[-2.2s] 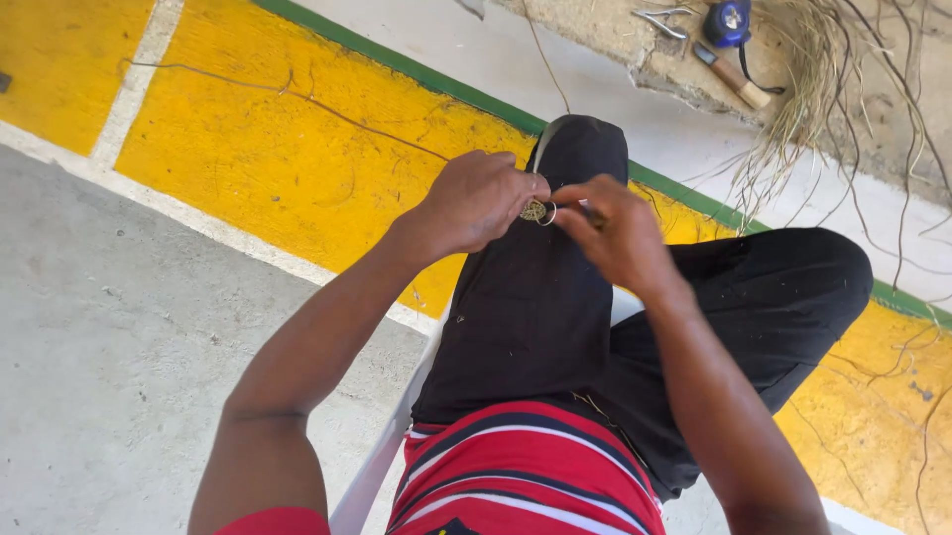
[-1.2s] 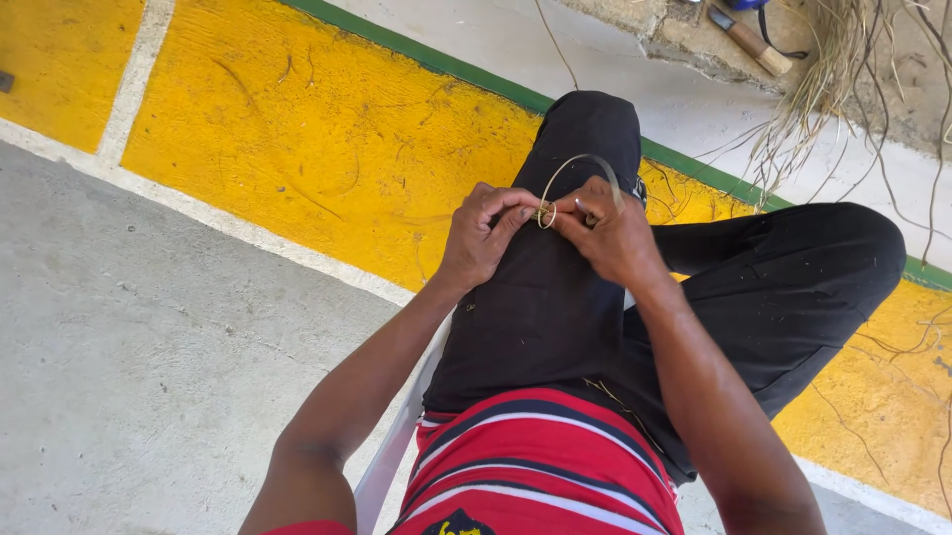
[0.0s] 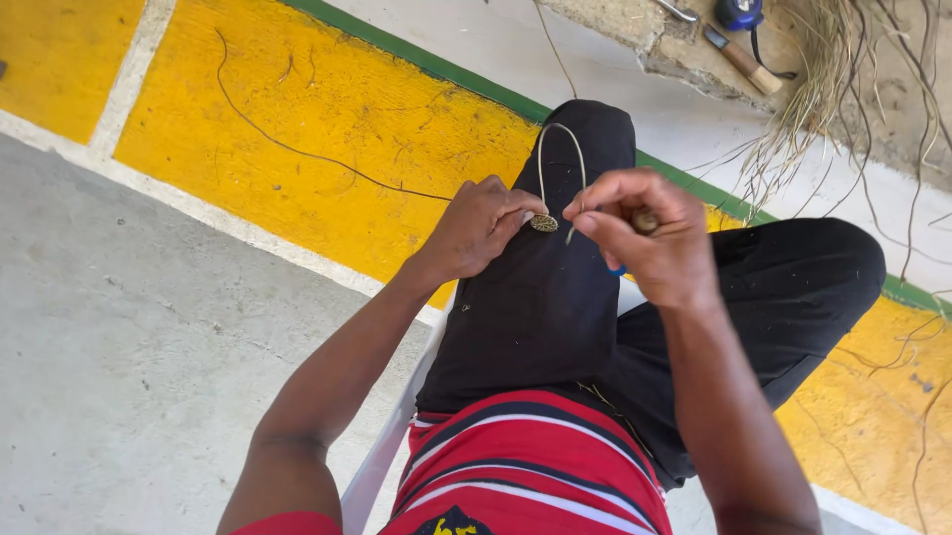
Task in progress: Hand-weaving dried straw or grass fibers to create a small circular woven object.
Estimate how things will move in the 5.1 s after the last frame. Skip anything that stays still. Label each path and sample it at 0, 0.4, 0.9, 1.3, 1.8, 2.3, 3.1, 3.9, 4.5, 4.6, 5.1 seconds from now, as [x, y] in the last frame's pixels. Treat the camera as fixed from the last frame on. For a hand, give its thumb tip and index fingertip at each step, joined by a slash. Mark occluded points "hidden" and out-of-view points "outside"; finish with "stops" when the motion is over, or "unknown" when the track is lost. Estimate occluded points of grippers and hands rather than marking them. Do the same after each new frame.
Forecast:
small round woven straw disc with trailing strands: [544, 223] [546, 230] [546, 233] [560, 231] [558, 225] [540, 195] [534, 214] [540, 213] [540, 215] [540, 218] [533, 221]
metal awl with wooden handle: [644, 221] [619, 233] [608, 237] [608, 221] [626, 180] [560, 193] [588, 214] [561, 187] [559, 197] [551, 180] [632, 135]
left hand: [530, 217]/[541, 212] [529, 217]/[543, 215] [529, 217]/[545, 213] [542, 217]/[559, 216] [539, 209]/[559, 209] [519, 199]/[535, 185] [520, 218]/[527, 208] [526, 227]/[542, 214] [520, 220]/[537, 210] [520, 221]/[539, 211] [526, 211]/[546, 186]
right hand: [595, 223]/[597, 200] [573, 223]/[574, 215] [563, 228]/[560, 220] [575, 212]/[567, 202] [584, 188]/[588, 179] [535, 206]/[542, 192] [548, 212]/[548, 196] [542, 198]/[535, 182] [534, 192]/[526, 183] [531, 162]/[531, 159] [599, 135]/[603, 125]

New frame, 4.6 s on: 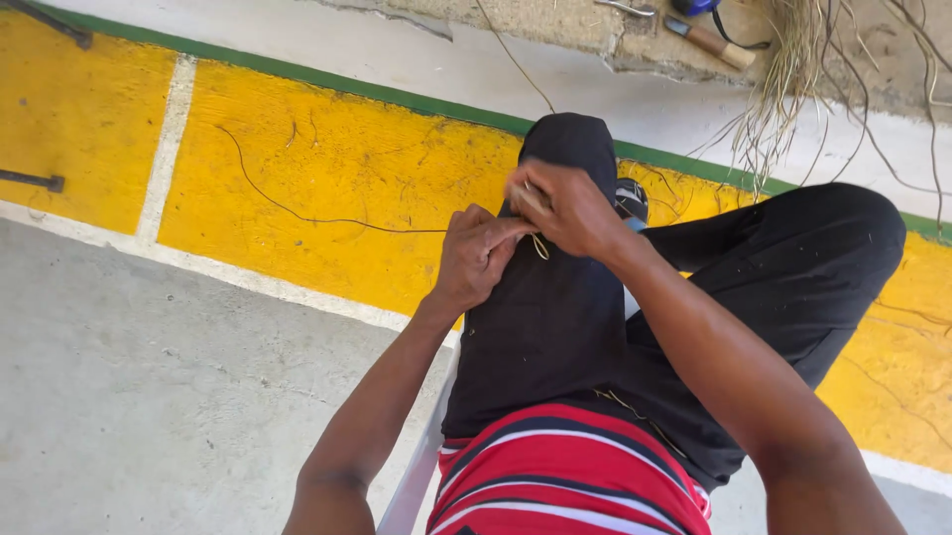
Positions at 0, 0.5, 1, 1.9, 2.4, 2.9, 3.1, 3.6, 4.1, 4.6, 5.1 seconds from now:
small round woven straw disc with trailing strands: [534, 232] [527, 236] [563, 228] [536, 214] [547, 225] [549, 239] [550, 244] [544, 223] [549, 229] [549, 230] [551, 238]
metal awl with wooden handle: [535, 195] [603, 139] [614, 242] [586, 259] [568, 248] [568, 256] [567, 258] [580, 256] stops
left hand: [516, 238]/[530, 226] [519, 227]/[532, 202] [560, 194]/[557, 167] [539, 227]/[543, 215] [546, 239]/[552, 223] [544, 252]/[556, 229] [544, 256]/[556, 232] [550, 234]/[553, 220] [550, 239]/[551, 224] [552, 244]/[554, 229] [550, 253]/[557, 232]
right hand: [512, 182]/[513, 178] [571, 145]/[574, 134] [574, 237]/[573, 236] [555, 268]/[560, 215] [561, 255]/[567, 247] [565, 263]/[568, 256] [569, 265]/[568, 262] [569, 267]/[566, 234] [565, 269]/[563, 235] [567, 271]/[568, 237] [569, 275]/[570, 243]

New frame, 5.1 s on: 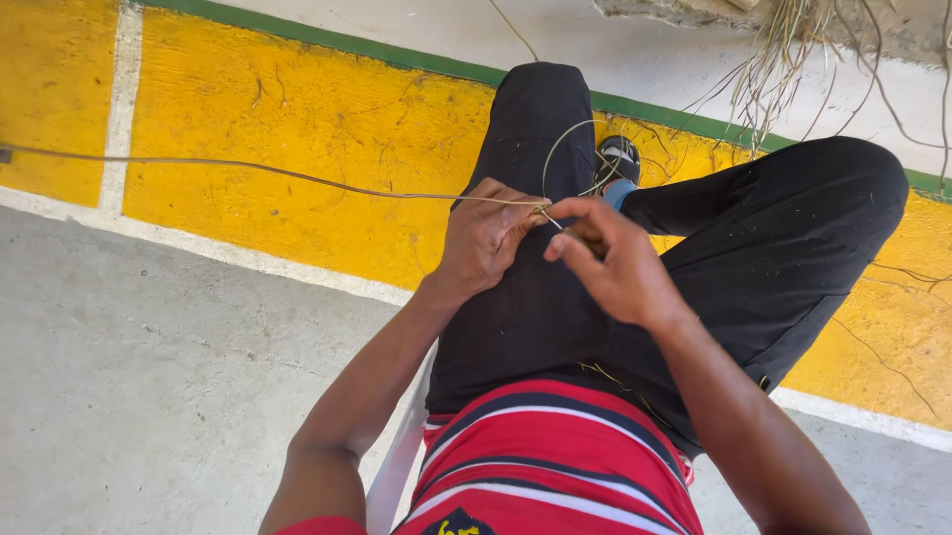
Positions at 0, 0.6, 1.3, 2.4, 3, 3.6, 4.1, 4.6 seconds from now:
metal awl with wooden handle: [565, 230] [573, 231] [563, 223] [609, 204] [756, 141] [651, 205] [655, 221] [633, 217]
left hand: [538, 224]/[544, 202] [541, 214]/[539, 199] [540, 212]/[538, 193] [546, 211]/[547, 196] [547, 215]/[559, 210] [548, 215]/[562, 211] [552, 214]/[566, 213] [555, 217]/[570, 212]
right hand: [558, 247]/[559, 213] [556, 245]/[557, 204] [560, 233]/[551, 205] [588, 223]/[592, 198] [685, 156]/[674, 144] [608, 206]/[603, 193] [607, 200]/[618, 188] [583, 204]/[594, 193]

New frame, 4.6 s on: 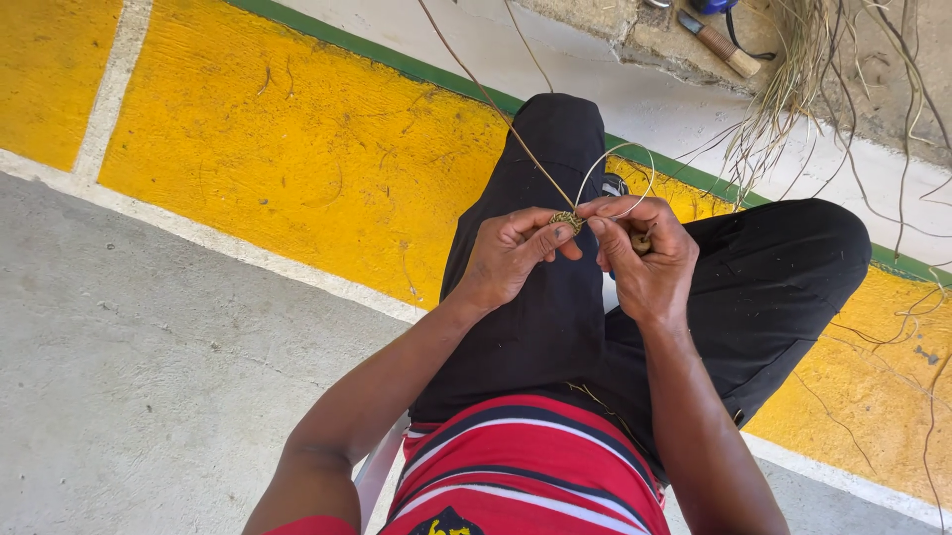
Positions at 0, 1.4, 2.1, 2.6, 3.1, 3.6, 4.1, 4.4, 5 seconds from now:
small round woven straw disc with trailing strands: [567, 223] [572, 227] [569, 226] [566, 234] [561, 237] [549, 175] [536, 193] [539, 191] [532, 186]
metal awl with wooden handle: [641, 241] [623, 262] [620, 258] [625, 250] [609, 217] [613, 186] [575, 209] [575, 203] [593, 170]
left hand: [564, 232]/[576, 229] [573, 238]/[582, 235] [572, 242]/[582, 234] [567, 245]/[578, 237] [558, 241]/[568, 243] [541, 178]/[547, 177] [532, 180]/[537, 172] [530, 185]/[537, 170] [527, 184]/[532, 178]
right hand: [594, 222]/[608, 213] [583, 233]/[595, 222] [581, 232]/[592, 222] [576, 248]/[584, 229] [575, 233]/[573, 216] [569, 185]/[570, 175] [550, 197]/[557, 192] [547, 192]/[554, 186] [555, 169]/[558, 147]

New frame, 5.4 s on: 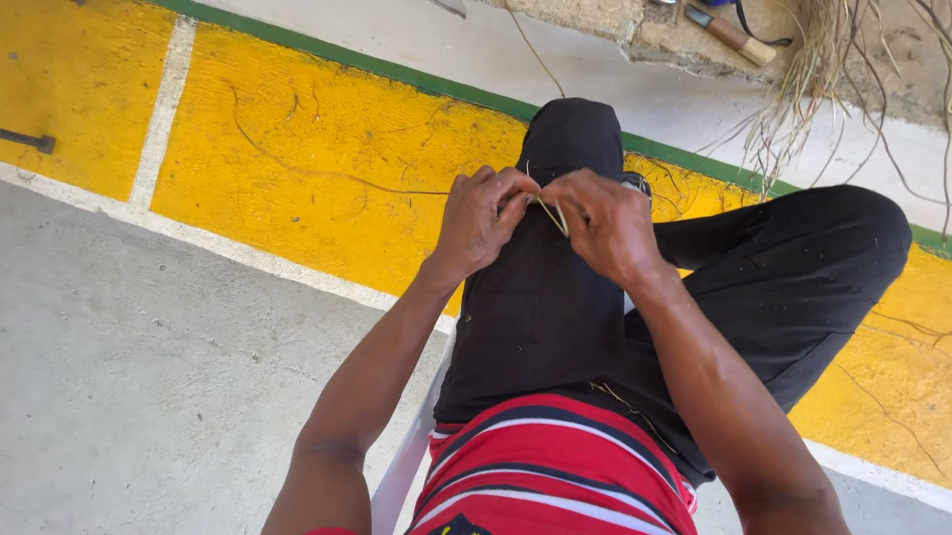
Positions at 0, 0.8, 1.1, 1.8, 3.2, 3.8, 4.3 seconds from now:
small round woven straw disc with trailing strands: [534, 198] [553, 207] [557, 212] [551, 202] [550, 223] stops
metal awl with wooden handle: [592, 145] [582, 77] [582, 190] [655, 110] [607, 225] [600, 227] [592, 225]
left hand: [531, 202]/[538, 189] [539, 209]/[557, 198] [541, 212]/[561, 203] [539, 196]/[540, 183] [538, 203]/[548, 207] stops
right hand: [560, 198]/[553, 191] [549, 98]/[545, 91] [553, 182]/[551, 172] [589, 110]/[573, 109] [566, 220]/[563, 216] [560, 220]/[560, 209] [559, 224]/[559, 211]

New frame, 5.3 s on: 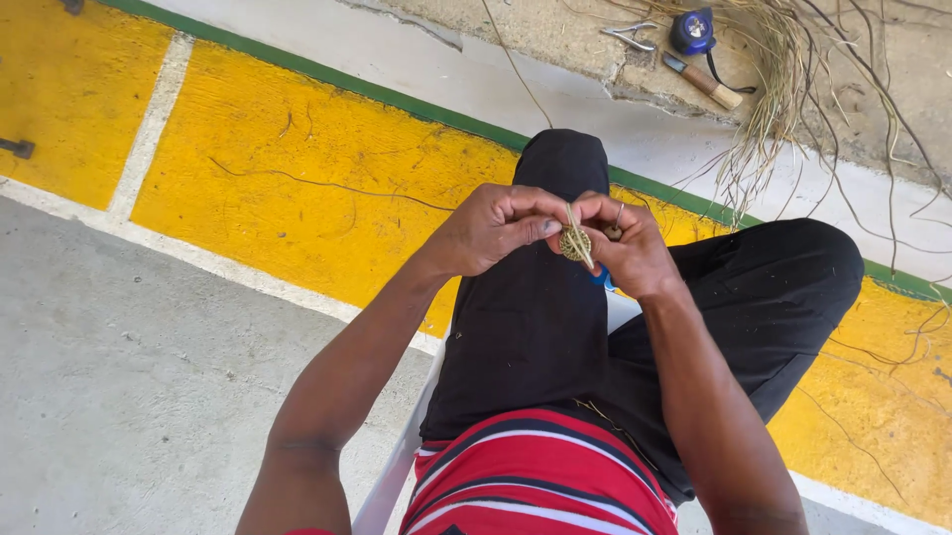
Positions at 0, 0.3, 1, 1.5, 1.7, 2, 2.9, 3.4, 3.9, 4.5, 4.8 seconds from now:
small round woven straw disc with trailing strands: [574, 244] [570, 250] [515, 225] [519, 232] [524, 235] [519, 229] [528, 241] [533, 239] [545, 242] [550, 241] [548, 230]
metal awl with wooden handle: [614, 229] [598, 223] [553, 215] [565, 233] [578, 224] [566, 242] [517, 131] [487, 141] [457, 152] [604, 247] [600, 239]
left hand: [554, 227]/[571, 223] [548, 237]/[567, 236] [511, 214]/[522, 208] [517, 230]/[519, 221] [518, 235]/[520, 229] [510, 233]/[517, 225] [520, 246]/[532, 237] [518, 245]/[530, 235] [525, 251]/[541, 243] [536, 204]/[534, 183] [547, 239]/[545, 223]
right hand: [568, 234]/[564, 227] [565, 228]/[562, 224] [525, 228]/[530, 218] [532, 235]/[535, 225] [533, 232]/[538, 220] [537, 231]/[536, 225] [500, 168]/[504, 165] [524, 206]/[539, 204] [458, 142]/[468, 137] [559, 241]/[555, 245] [563, 232]/[557, 236]

